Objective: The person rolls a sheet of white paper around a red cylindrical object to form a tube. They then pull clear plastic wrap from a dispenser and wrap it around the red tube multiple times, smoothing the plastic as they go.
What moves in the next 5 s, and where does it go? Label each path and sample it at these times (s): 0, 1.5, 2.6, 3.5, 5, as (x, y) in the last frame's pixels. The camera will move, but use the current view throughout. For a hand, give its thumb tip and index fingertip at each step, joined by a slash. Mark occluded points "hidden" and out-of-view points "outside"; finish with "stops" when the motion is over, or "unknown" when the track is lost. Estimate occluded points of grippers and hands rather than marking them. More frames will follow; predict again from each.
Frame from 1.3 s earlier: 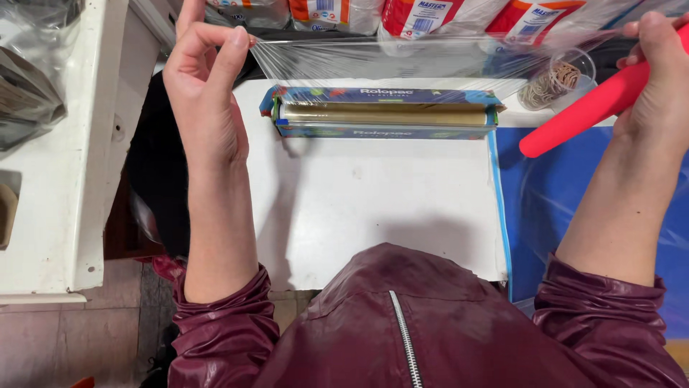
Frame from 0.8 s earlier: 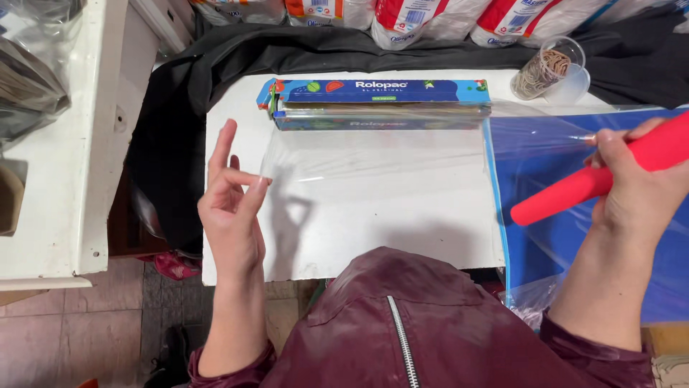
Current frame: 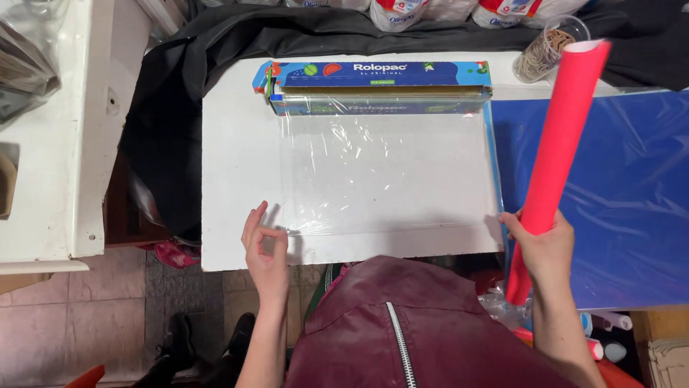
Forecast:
red paper tube: (552, 172) (412, 197) stops
clear plastic wrap sheet: (388, 175) (388, 158) stops
small blue slide cutter: (277, 98) (277, 98) (277, 98) (276, 101) (306, 99)
left hand: (283, 233)/(284, 242) (280, 225)/(266, 220) (368, 203)/(367, 184) stops
right hand: (506, 216)/(519, 219) (404, 208)/(421, 193) (398, 185)/(409, 171) (278, 101)/(278, 100) (308, 99)/(305, 99)

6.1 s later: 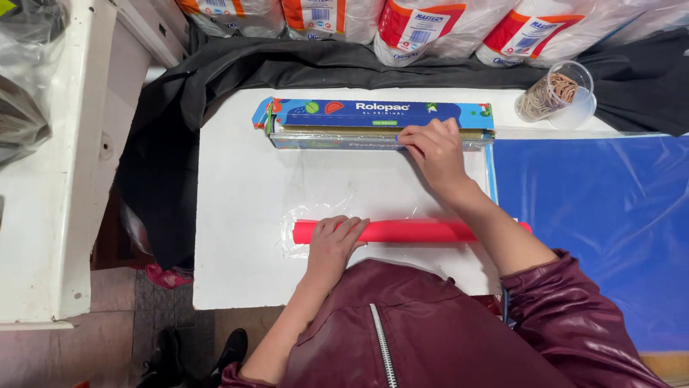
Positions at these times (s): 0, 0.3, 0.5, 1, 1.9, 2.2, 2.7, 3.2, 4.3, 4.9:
small blue slide cutter: (402, 138) (441, 140) (467, 141) (491, 140) stops
right hand: (402, 139)/(402, 141) (445, 140)/(444, 143) (472, 139)/(472, 143) (487, 149)/(493, 139) (439, 246)/(443, 243) (458, 252)/(480, 252) (459, 250)/(469, 253) (466, 228)/(474, 232) (386, 244)/(391, 234) (388, 233)/(393, 230)

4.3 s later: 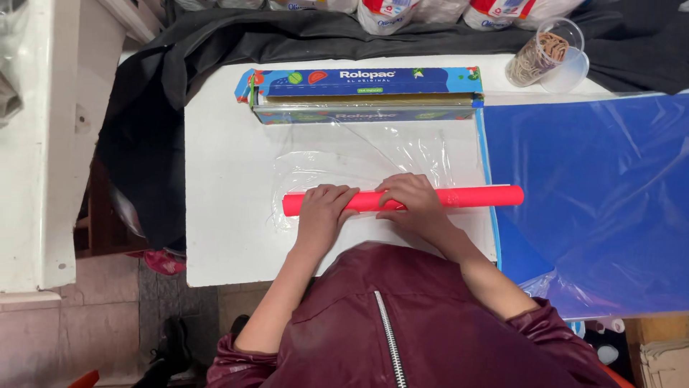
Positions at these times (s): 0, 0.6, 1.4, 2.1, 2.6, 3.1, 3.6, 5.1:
left hand: (357, 212)/(358, 191) (358, 212)/(358, 189) (322, 219)/(318, 220) (308, 233)/(291, 219) (296, 210)/(284, 212) (293, 209)/(286, 206) (277, 187)/(276, 184) (343, 206)/(349, 188)
right hand: (375, 214)/(380, 204) (377, 203)/(383, 200) (376, 197)/(383, 196) (377, 194)/(383, 193) (377, 193)/(383, 194) (378, 192)/(384, 193) (378, 193)/(384, 193) (366, 202)/(358, 199)

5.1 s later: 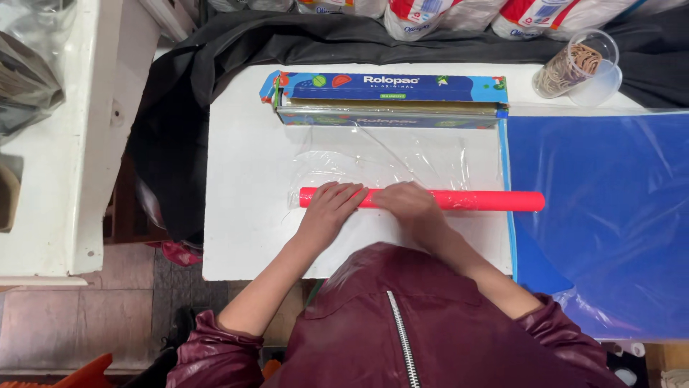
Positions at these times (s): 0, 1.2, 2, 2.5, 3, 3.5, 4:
red paper tube: (422, 199) (422, 190) (423, 188) (427, 192) (424, 182) (421, 174) (422, 162)
left hand: (358, 209)/(365, 191) (363, 197)/(361, 178) (370, 197)/(362, 179) (334, 146)/(333, 138) (333, 147)/(326, 147) (357, 196)/(359, 180) (355, 177)/(356, 160)
right hand: (382, 206)/(374, 202) (413, 193)/(423, 178) (420, 195)/(421, 177) (418, 203)/(424, 179) (420, 191)/(425, 172) (418, 173)/(424, 161) (415, 173)/(424, 153)

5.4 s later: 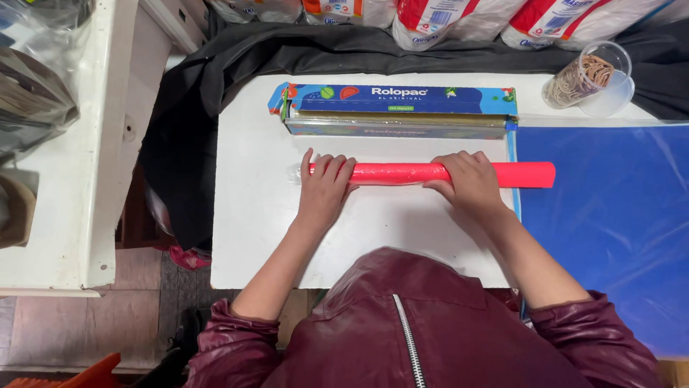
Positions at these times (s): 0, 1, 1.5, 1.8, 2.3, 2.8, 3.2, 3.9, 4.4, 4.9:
red paper tube: (427, 174) (455, 197) (452, 206) (455, 206) (452, 210) (450, 212) (456, 208) (380, 188) (352, 191) (355, 183)
clear plastic wrap sheet: (388, 174) (390, 186) (391, 193) (393, 194) (395, 195) (394, 195) (394, 191) (339, 191) (303, 195) (313, 180)
left hand: (358, 182)/(352, 160) (299, 185)/(309, 151) (325, 178)/(323, 174) (326, 182)/(333, 179) (337, 187)/(335, 182) (330, 180)/(330, 183) (330, 180)/(313, 165) (334, 210)/(328, 185) (363, 200)/(371, 180) (375, 194)/(382, 173)
right hand: (425, 184)/(434, 164) (434, 205)/(441, 195) (433, 213)/(440, 204) (436, 214)/(442, 205) (435, 224)/(439, 209) (432, 227)/(436, 214) (434, 219)/(439, 207) (420, 197)/(430, 175) (424, 199)/(434, 175) (445, 198)/(452, 158)

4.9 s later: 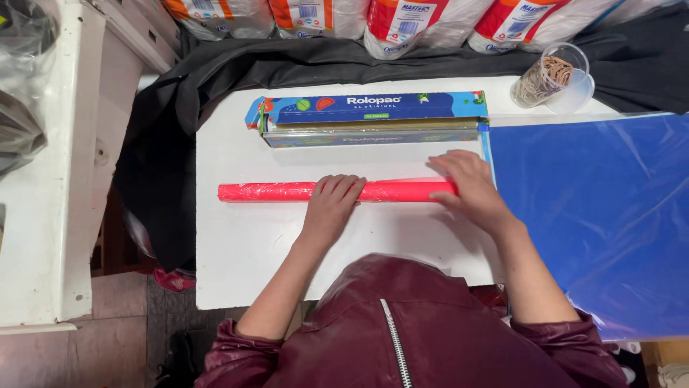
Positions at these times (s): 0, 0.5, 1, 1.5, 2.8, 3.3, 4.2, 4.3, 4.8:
small blue slide cutter: (483, 127) (482, 128) (415, 131) (302, 135) (271, 134) stops
clear plastic wrap sheet: hidden hidden hidden hidden hidden (382, 129) (381, 125) (382, 123) (387, 109)
left hand: (359, 201)/(364, 180) (357, 203)/(358, 188) (358, 204)/(358, 187) (358, 203)/(359, 187) (281, 131)/(270, 128) (289, 126)/(283, 132) (283, 117)/(281, 121) (283, 115)/(280, 118) (267, 99)/(268, 105)
right hand: (427, 200)/(430, 161) (486, 131)/(487, 125) (419, 133)/(421, 128) (305, 136)/(309, 135) (500, 134)/(481, 124) (485, 121)/(474, 125) (485, 111)/(498, 110) (487, 109)/(501, 109) (514, 89)/(534, 92)

